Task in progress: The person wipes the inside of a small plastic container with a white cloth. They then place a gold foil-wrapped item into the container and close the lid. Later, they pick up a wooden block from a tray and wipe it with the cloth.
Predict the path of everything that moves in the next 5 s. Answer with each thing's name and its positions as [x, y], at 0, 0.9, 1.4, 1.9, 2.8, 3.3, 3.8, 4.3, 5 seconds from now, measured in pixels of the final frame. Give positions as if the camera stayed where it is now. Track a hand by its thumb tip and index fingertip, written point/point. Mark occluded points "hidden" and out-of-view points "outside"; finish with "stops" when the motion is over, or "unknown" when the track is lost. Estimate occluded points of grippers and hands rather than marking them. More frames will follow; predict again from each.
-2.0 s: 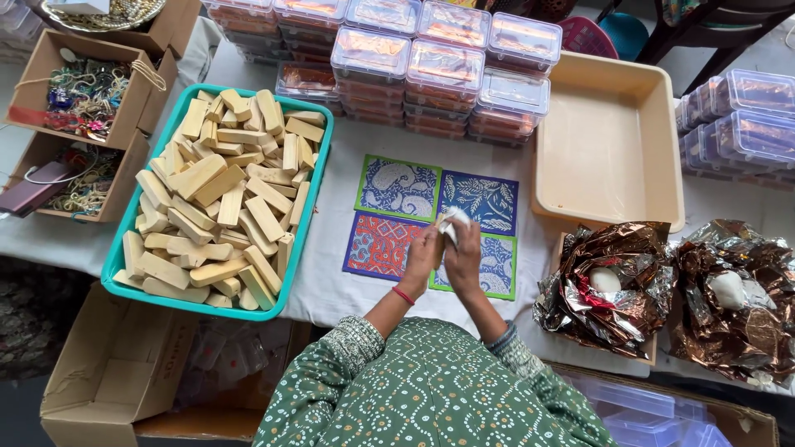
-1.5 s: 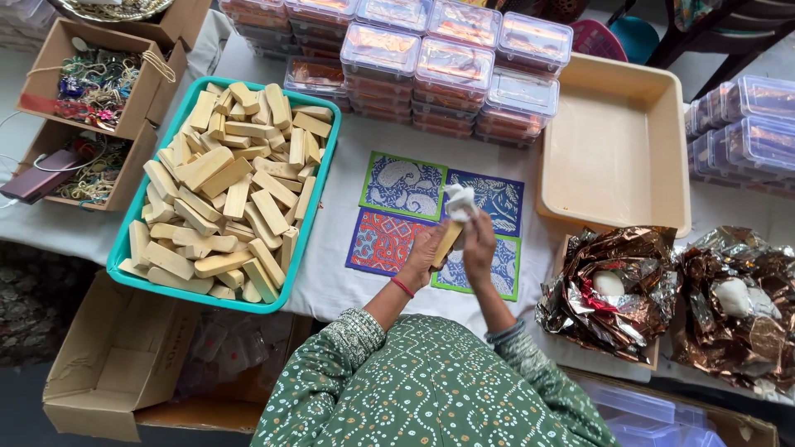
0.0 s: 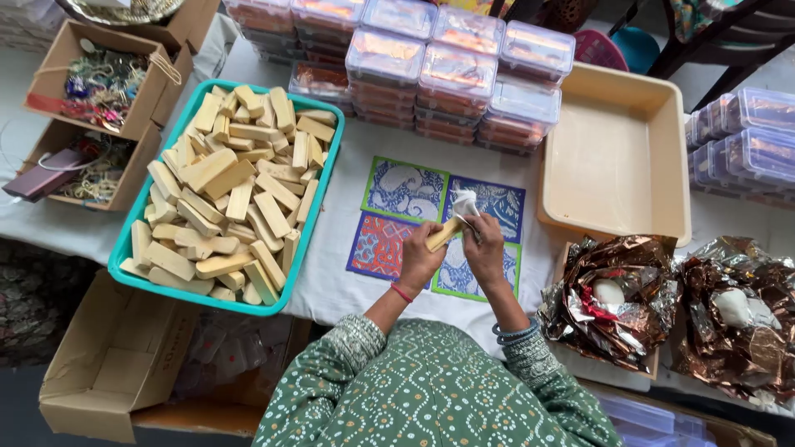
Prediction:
white cloth: [465, 205] [460, 236] [455, 210] [430, 243] [471, 230] [455, 215] [481, 212] [461, 253] [493, 258]
pale wooden block: [443, 233] [427, 228] [437, 244] [416, 216] [453, 229] [440, 230] [441, 230] [414, 232] [399, 231]
left hand: [447, 243]/[441, 227] [421, 215]/[431, 216] [431, 224]/[448, 230] [408, 209]/[424, 214] [447, 237]/[449, 224] [448, 238]/[449, 221] [447, 244]/[447, 230] [412, 230]/[423, 225] [374, 235]/[375, 228]
right hand: [465, 227]/[464, 218] [451, 251]/[456, 239] [457, 217]/[454, 209] [432, 263]/[428, 248] [467, 230]/[463, 227] [447, 238]/[448, 224] [473, 221]/[470, 212] [464, 272]/[458, 262] [417, 239]/[420, 223]

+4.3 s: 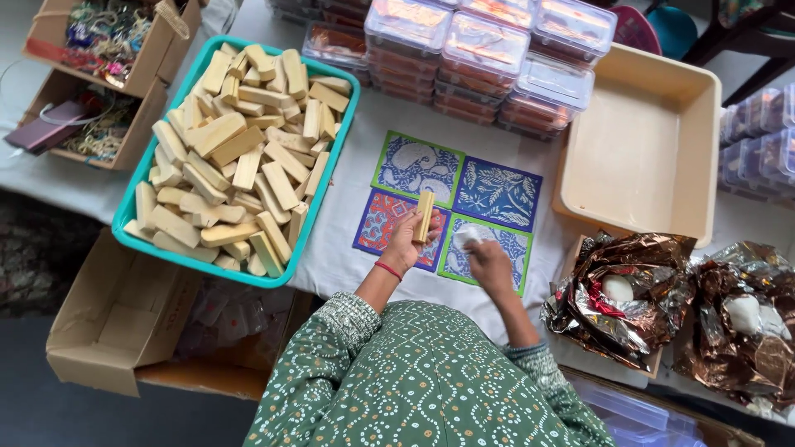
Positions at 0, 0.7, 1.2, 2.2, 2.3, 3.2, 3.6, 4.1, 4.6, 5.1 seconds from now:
white cloth: [468, 238] [501, 245] [501, 245] [500, 240] [507, 234] [446, 230] [500, 199] [452, 228] [471, 234] [456, 232]
pale wooden block: [424, 216] [396, 218] [372, 205] [414, 211] stops
pale wooden block: hidden hidden [239, 177] [396, 199] [414, 207] [462, 215] [458, 232] [453, 210] [460, 237] [441, 212]
left hand: [421, 212]/[432, 208] [381, 215]/[382, 207] [248, 170]/[236, 162] [382, 182]/[402, 184] [402, 189]/[424, 193] [432, 204]/[462, 210] [459, 214]/[466, 231] [443, 209]/[458, 219] [469, 246]/[465, 240] [445, 203]/[447, 196]
right hand: [471, 259]/[465, 248] [425, 221]/[429, 204] [412, 213]/[410, 198] [496, 249]/[506, 231] [506, 243]/[512, 230] [450, 243]/[453, 226] [499, 203]/[501, 191] [455, 244]/[457, 230] [472, 214]/[467, 221] [452, 235]/[461, 220]

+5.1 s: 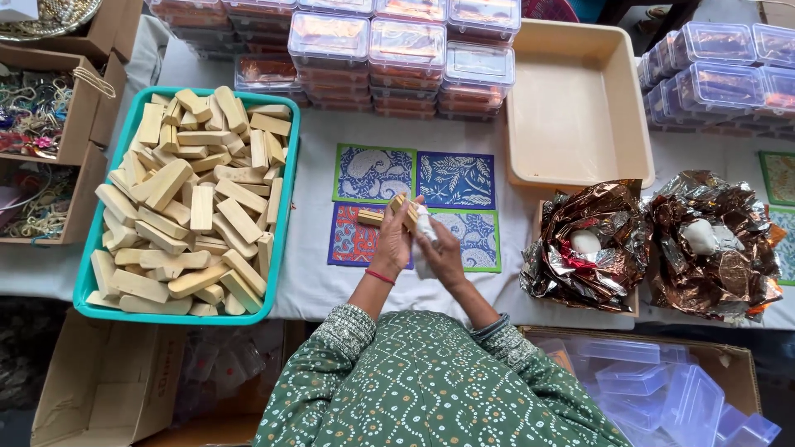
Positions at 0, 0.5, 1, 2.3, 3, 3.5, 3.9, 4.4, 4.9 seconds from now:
white cloth: [424, 228] [474, 198] [482, 201] [440, 196] [436, 192] [440, 225] [431, 207] [429, 220] [418, 216]
pale wooden block: [406, 212] [450, 223] [437, 217] [422, 211] [430, 212] [407, 216] [407, 216] [397, 216] [406, 220]
left hand: [407, 203]/[408, 195] [446, 236]/[444, 218] [436, 231]/[432, 207] [408, 212]/[424, 222] [424, 224]/[428, 223] [410, 217]/[400, 203] [418, 223]/[407, 203] [397, 213]/[382, 191] [416, 230]/[417, 211]
right hand: [420, 232]/[426, 216] [473, 204]/[471, 198] [486, 200]/[484, 194] [447, 200]/[448, 182] [453, 190]/[444, 182] [439, 214]/[432, 212] [432, 213]/[429, 204] [433, 229]/[428, 213] [427, 218]/[420, 203]

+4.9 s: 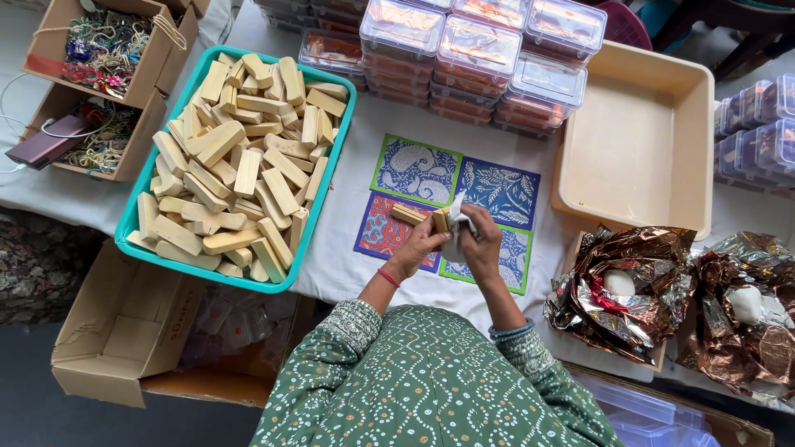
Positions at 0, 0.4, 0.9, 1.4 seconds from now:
white cloth: [456, 221] [474, 236] [496, 250] [501, 258]
pale wooden block: [441, 222] [406, 214] [410, 228] [432, 254]
left hand: [449, 234]/[453, 215] [405, 211]/[388, 189] [397, 218]/[388, 217] [423, 241]/[416, 239]
right hand: [463, 224]/[460, 208] [477, 239]/[474, 227] [496, 247]/[500, 233] [437, 266]/[440, 247]

